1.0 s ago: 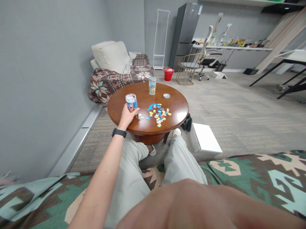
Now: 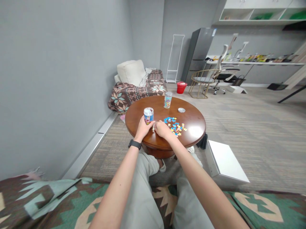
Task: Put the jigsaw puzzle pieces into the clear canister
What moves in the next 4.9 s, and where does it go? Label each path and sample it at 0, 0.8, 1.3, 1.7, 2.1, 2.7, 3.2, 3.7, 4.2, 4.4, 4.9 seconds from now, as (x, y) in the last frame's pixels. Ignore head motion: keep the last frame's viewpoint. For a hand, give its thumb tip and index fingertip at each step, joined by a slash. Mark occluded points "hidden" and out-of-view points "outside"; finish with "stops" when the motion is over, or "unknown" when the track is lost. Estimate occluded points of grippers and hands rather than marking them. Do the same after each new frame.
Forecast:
pale jigsaw piece: (154, 128) (150, 130) (157, 131) (157, 130) (160, 112) hidden hidden hidden hidden hidden hidden
blue jigsaw piece: (163, 132) (163, 132) (163, 132) (163, 132) (163, 132) (163, 132) (162, 132) (162, 131) (157, 111) hidden hidden
right hand: (156, 127)/(155, 128) (148, 133)/(148, 133) (158, 132)/(157, 132) (158, 132)/(156, 131) (159, 114)/(160, 113) (159, 111)/(155, 110) (162, 134)/(162, 132) (163, 129)/(161, 129) (161, 112)/(156, 112) (167, 121)/(164, 120) (165, 131)/(165, 130)

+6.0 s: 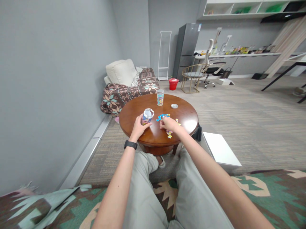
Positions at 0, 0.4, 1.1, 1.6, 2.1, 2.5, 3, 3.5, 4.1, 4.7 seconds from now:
yellow and blue jigsaw piece: (161, 127) (162, 126) (149, 113) hidden hidden hidden hidden hidden hidden hidden
multicolored jigsaw piece: hidden hidden hidden hidden hidden hidden hidden (168, 121) (168, 116) (159, 108)
right hand: (163, 127)/(162, 129) (162, 128)/(160, 125) (151, 112)/(149, 113) (163, 110)/(158, 109) (167, 133)/(168, 126) (166, 124)/(165, 121) (167, 124)/(166, 121) (168, 124)/(167, 123) (168, 117)/(166, 116) (161, 112)/(158, 112)

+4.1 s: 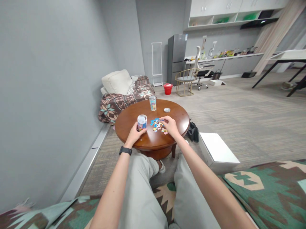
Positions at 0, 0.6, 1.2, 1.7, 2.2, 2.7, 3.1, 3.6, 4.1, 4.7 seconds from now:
multicolored jigsaw piece: (160, 120) (150, 113) hidden hidden hidden hidden hidden hidden hidden hidden
multicolored jigsaw piece: hidden hidden (159, 128) (159, 127) (162, 124) (161, 119) (146, 118) hidden hidden hidden
right hand: (159, 121)/(158, 120) (152, 117)/(149, 117) (161, 129)/(160, 130) (160, 128)/(159, 129) (161, 125)/(159, 125) (162, 122)/(159, 121) (147, 118)/(145, 118) (162, 131)/(164, 128) (160, 127)/(157, 125) (159, 129)/(157, 126)

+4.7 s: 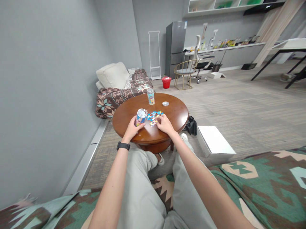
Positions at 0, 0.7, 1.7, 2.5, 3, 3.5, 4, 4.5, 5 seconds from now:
left hand: (145, 124)/(141, 117) (144, 124)/(141, 118) (148, 123)/(141, 121) (147, 127)/(144, 123) (148, 128)/(144, 123) (148, 128)/(144, 123) (147, 128)/(144, 123) (147, 128)/(144, 123) (147, 127)/(143, 119)
right hand: (158, 123)/(155, 120) (158, 123)/(156, 121) (154, 123)/(155, 122) (155, 124)/(155, 122) (156, 125)/(154, 123) (155, 124)/(154, 123) (153, 125)/(153, 123) (152, 127)/(154, 127) (154, 127)/(154, 126)

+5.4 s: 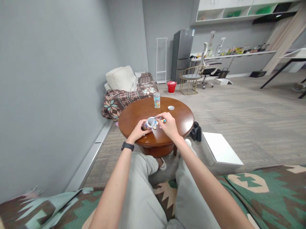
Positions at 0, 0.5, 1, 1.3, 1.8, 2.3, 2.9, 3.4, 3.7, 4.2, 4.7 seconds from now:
pink and yellow jigsaw piece: hidden (161, 127) (160, 128) (160, 129) (164, 128) (163, 130) (151, 118) hidden hidden hidden hidden
yellow patterned jigsaw piece: hidden (154, 128) (154, 128) (154, 128) (154, 128) (154, 128) (154, 128) (155, 128) (154, 128) (157, 116) (152, 113)
right hand: (157, 119)/(155, 120) (162, 127)/(162, 125) (162, 128)/(161, 129) (160, 129)/(161, 129) (165, 127)/(164, 126) (164, 131)/(163, 130) (152, 118)/(150, 119) (156, 127)/(155, 128) (154, 128)/(154, 127) (157, 117)/(158, 116) (156, 114)/(153, 113)

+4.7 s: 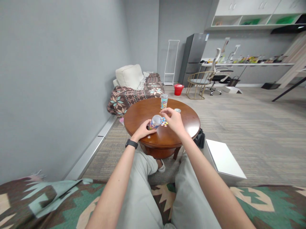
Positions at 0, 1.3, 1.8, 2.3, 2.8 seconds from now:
blue patterned jigsaw piece: hidden (163, 124) (165, 118) (159, 113) hidden
right hand: (163, 114)/(160, 113) (163, 125)/(163, 122) (165, 118)/(166, 118) (161, 114)/(159, 115) (165, 128)/(166, 125)

